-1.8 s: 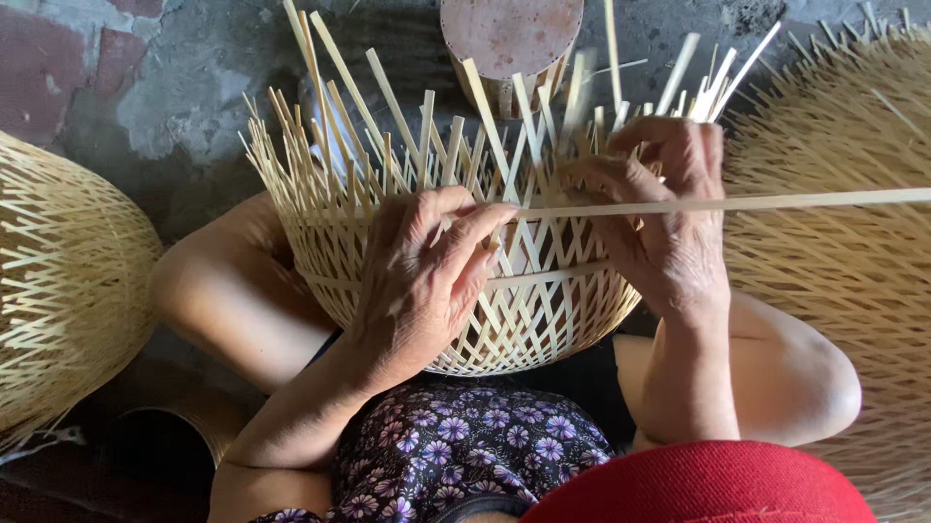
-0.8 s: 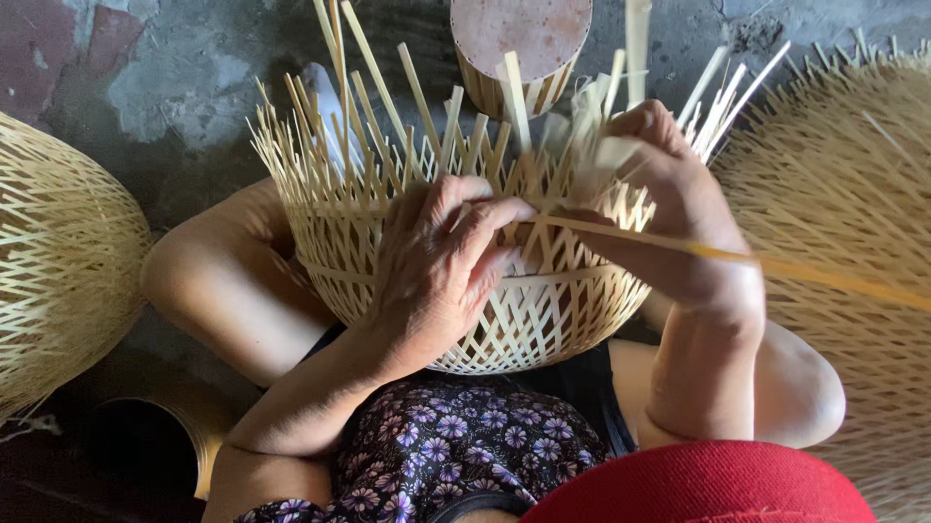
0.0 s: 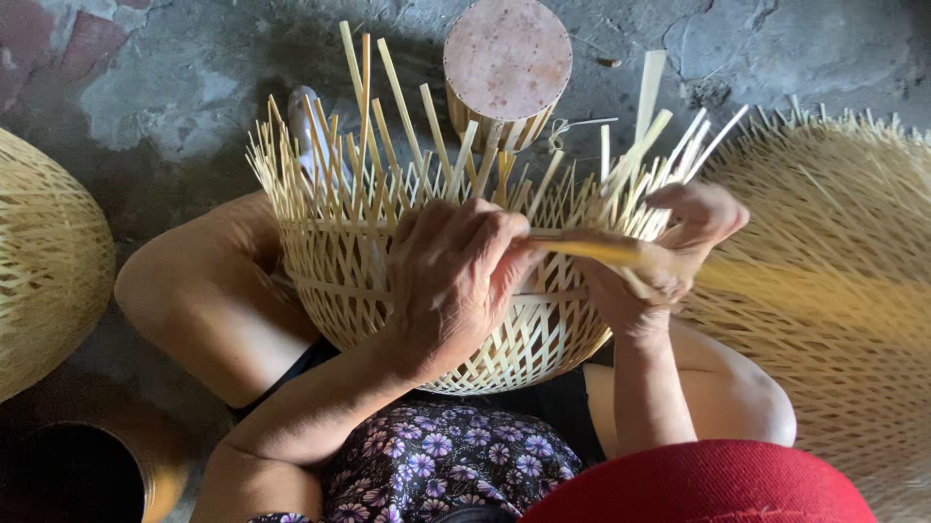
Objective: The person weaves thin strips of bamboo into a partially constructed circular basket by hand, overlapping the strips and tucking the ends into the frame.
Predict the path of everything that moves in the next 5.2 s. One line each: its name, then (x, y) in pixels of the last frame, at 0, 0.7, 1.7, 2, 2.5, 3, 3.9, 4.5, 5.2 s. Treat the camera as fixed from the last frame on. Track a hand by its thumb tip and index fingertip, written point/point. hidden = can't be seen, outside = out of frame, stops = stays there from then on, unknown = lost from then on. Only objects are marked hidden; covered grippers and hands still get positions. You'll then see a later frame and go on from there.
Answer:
partly woven bamboo basket: (463, 264) (473, 265) (507, 259) (507, 253) (509, 254) (509, 246) (503, 264) (501, 261) (495, 260)
long thin bamboo strip: (684, 270) (684, 226) (628, 229) (625, 235) (625, 234) (629, 224) (619, 226) stops
left hand: (538, 242)/(516, 233) (540, 224)/(516, 225) (577, 202)/(560, 192) (556, 336)/(565, 257) (553, 400)/(567, 305) (540, 393)/(555, 316) (518, 239)/(510, 221) (510, 319)/(499, 238) (521, 202)/(517, 174)
right hand: (553, 241)/(594, 236) (597, 225)/(622, 217) (586, 251)/(601, 230) (590, 257)/(603, 234) (594, 259)/(605, 238) (610, 246)/(623, 227) (610, 231)/(620, 231) stops

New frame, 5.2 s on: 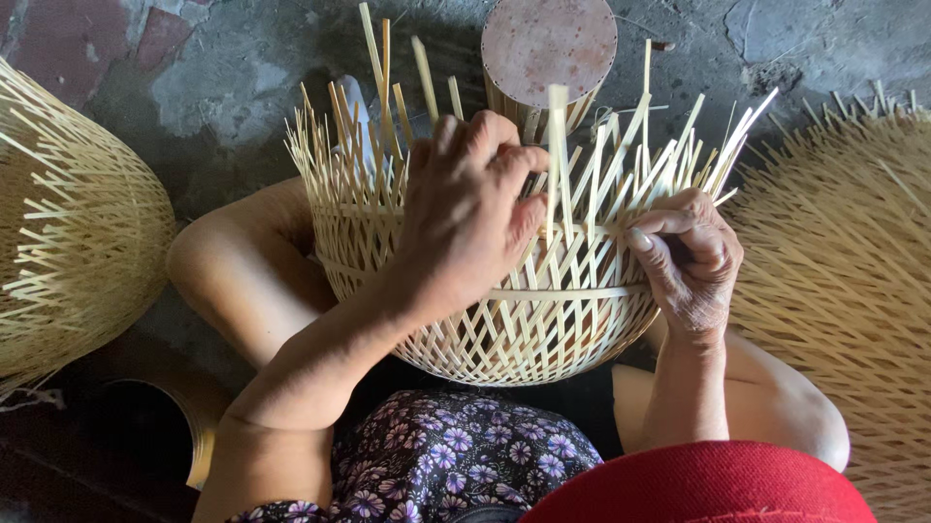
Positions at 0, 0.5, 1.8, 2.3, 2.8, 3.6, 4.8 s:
partly woven bamboo basket: (506, 256) (506, 256) (499, 244) (491, 242) (485, 245) (493, 248) (474, 249)
long thin bamboo strip: (633, 225) (630, 230) (626, 232) (747, 237) (759, 247) (734, 293) (746, 252)
left hand: (535, 198)/(528, 169) (570, 200)/(566, 159) (574, 312)/(586, 205) (568, 266)/(587, 218) (564, 262)/(580, 222) (567, 266)/(584, 226) (574, 240)/(577, 218)
right hand: (623, 231)/(636, 229) (623, 236)/(633, 237) (608, 234)/(621, 228) (675, 239)/(690, 217) (617, 244)/(626, 207) (650, 236)/(644, 213) (614, 232)/(647, 218)

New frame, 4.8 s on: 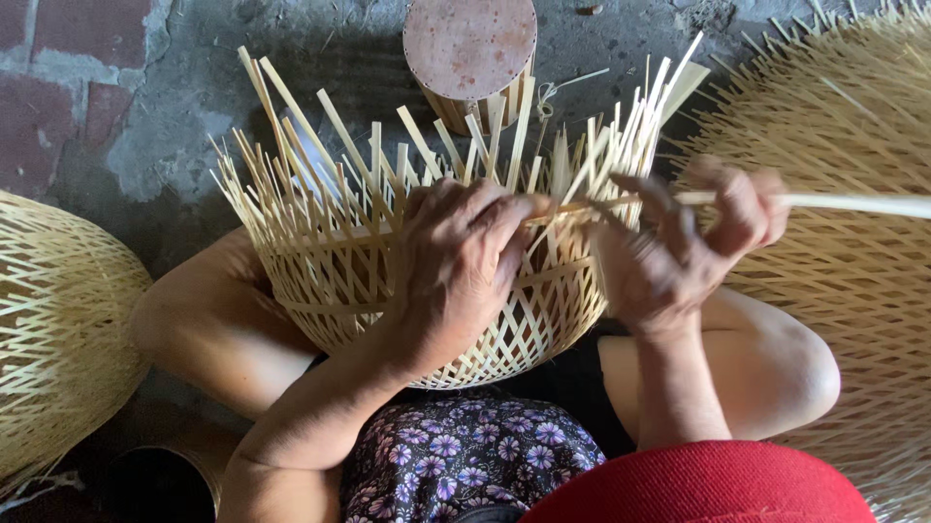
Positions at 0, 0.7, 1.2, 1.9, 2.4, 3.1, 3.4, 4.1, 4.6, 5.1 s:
partly woven bamboo basket: (433, 254) (470, 243) (480, 237) (494, 241) (473, 247) (467, 250) (485, 261) (450, 265) (433, 276) (432, 274)
long thin bamboo strip: (713, 199) (611, 182) (600, 187) (611, 196) (687, 204) (687, 204) (687, 204) (688, 216) (702, 231) (702, 250)
left hand: (533, 223)/(530, 201) (575, 181)/(555, 177) (602, 161)/(580, 168) (576, 288)/(579, 186) (277, 223)/(218, 196) (302, 214)/(290, 199) (294, 246)/(263, 216) (475, 318)/(432, 246) (489, 325)/(447, 255) (490, 329)/(448, 253)
right hand: (571, 207)/(599, 187) (588, 200)/(600, 192) (601, 199)/(608, 190) (605, 186)/(614, 179) (710, 163)/(698, 160) (682, 195)/(670, 175) (691, 195)/(668, 173) (711, 184)/(709, 173) (534, 235)/(550, 214) (511, 244)/(519, 227)

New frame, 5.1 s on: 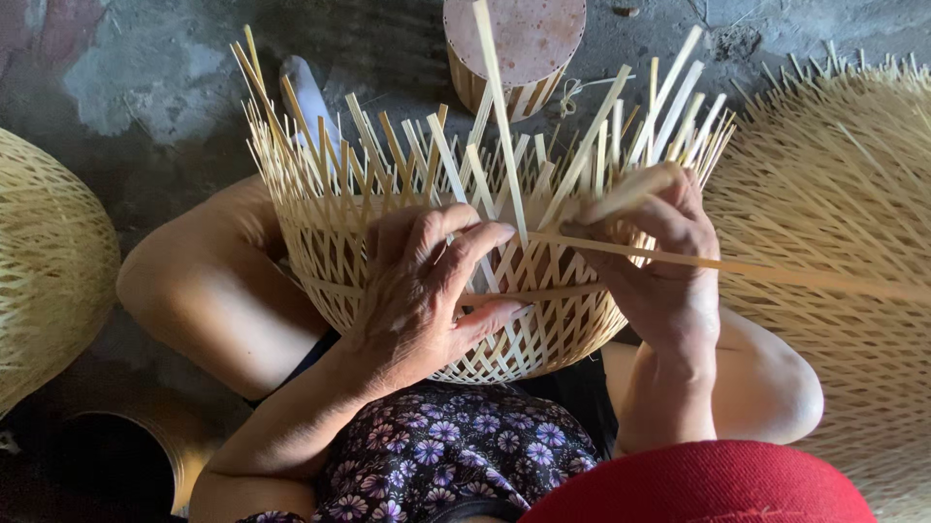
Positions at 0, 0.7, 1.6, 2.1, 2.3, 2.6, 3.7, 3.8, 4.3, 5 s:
partly woven bamboo basket: (474, 250) (466, 259) (479, 248) (489, 249) (491, 249) (492, 253) (484, 252) (485, 250) (488, 244) (499, 239)
long thin bamboo strip: (706, 263) (717, 260) (616, 250) (616, 230) (617, 225) (611, 231) (602, 240) (601, 237) (657, 237) (657, 240)
left hand: (518, 314)/(501, 229) (515, 314)/(497, 235) (520, 316)/(497, 233) (522, 289)/(493, 215) (475, 222)/(478, 196) (521, 191)/(501, 177) (547, 248)/(540, 199) (568, 289)/(570, 219) (559, 306)/(564, 221) (555, 300)/(568, 220)
right hand: (558, 229)/(577, 212) (605, 251)/(625, 237) (612, 245)/(638, 240) (619, 232)/(645, 232) (619, 233)/(644, 234) (616, 238)/(641, 239) (608, 236)/(636, 238) (609, 234)/(636, 236) (705, 243)/(707, 247) (667, 209)/(666, 211)

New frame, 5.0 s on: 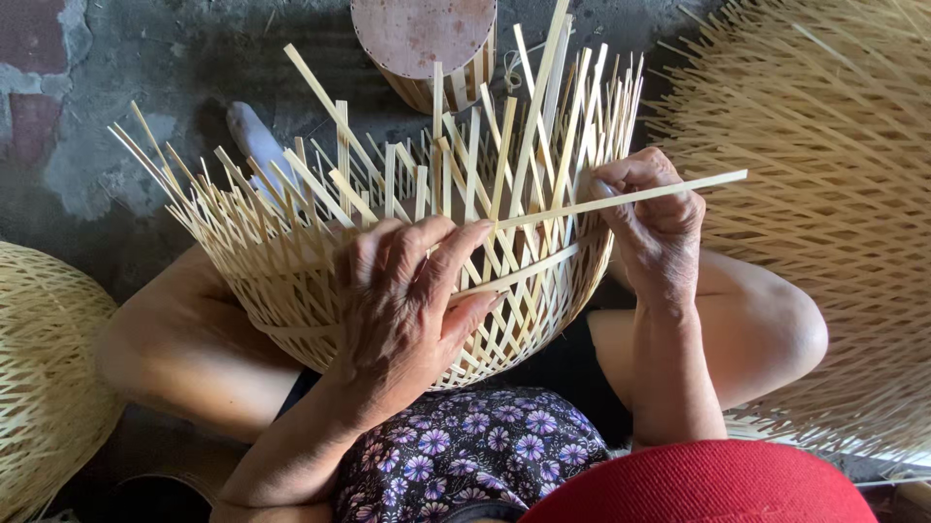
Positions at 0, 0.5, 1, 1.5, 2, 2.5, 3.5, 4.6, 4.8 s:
long thin bamboo strip: (623, 199) (639, 204) (653, 208) (660, 213) (660, 207) (644, 209) (574, 210) (565, 205) (563, 206)
left hand: (498, 300)/(476, 222) (495, 298)/(476, 220) (505, 309)/(481, 223) (505, 281)/(490, 217) (525, 234)/(488, 149) (533, 234)/(515, 212) (531, 273)/(520, 159) (490, 268)/(472, 235) (502, 266)/(473, 220)
right hand: (592, 179)/(592, 181) (574, 189)/(592, 155) (558, 203)/(568, 184) (543, 201)/(549, 173) (539, 209)/(559, 201) (537, 203)/(544, 189) (554, 205)/(573, 194) (564, 202)/(590, 204) (557, 207)/(582, 202)

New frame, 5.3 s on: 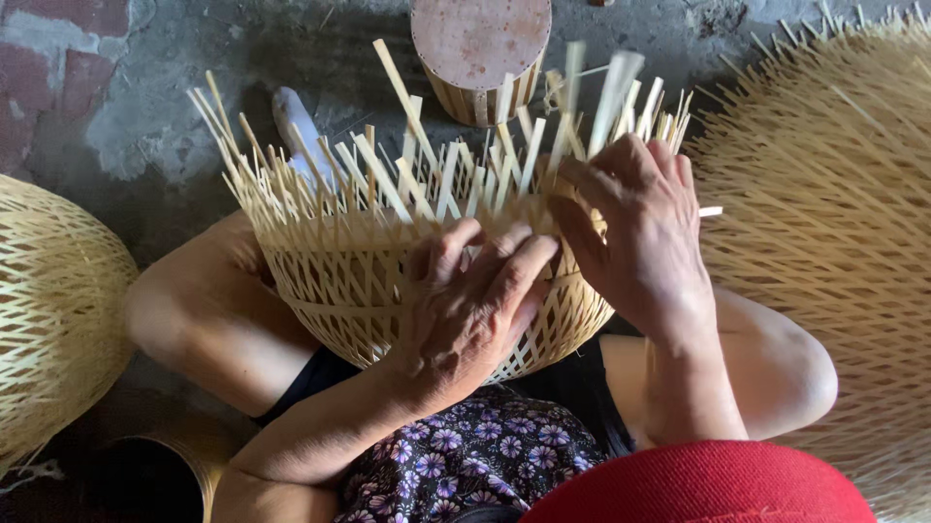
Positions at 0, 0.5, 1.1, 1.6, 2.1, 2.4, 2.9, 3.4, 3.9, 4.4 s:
partly woven bamboo basket: (451, 256) (451, 258) (449, 259) (445, 252) (447, 257) (449, 258) (443, 269) (435, 268) (441, 264) (447, 263)
long thin bamboo strip: (704, 212) (623, 226) (711, 213) (628, 219) (716, 215) (715, 224) (591, 234) (643, 235) stops
left hand: (542, 288)/(544, 241) (531, 294)/(553, 264) (533, 288)/(541, 250) (536, 290)/(532, 287) (529, 320)/(506, 283) (529, 327)/(510, 302) (420, 223)/(403, 211) (434, 214)/(402, 220) (452, 211)/(424, 201) (472, 214)/(436, 195)
right hand: (559, 209)/(563, 177) (552, 211)/(583, 157) (539, 209)/(537, 168) (540, 205)/(551, 155) (518, 208)/(518, 187) (540, 205)/(540, 188) (563, 239)/(570, 237) (485, 275)/(476, 239) (486, 276)/(476, 239) (481, 276)/(486, 224)

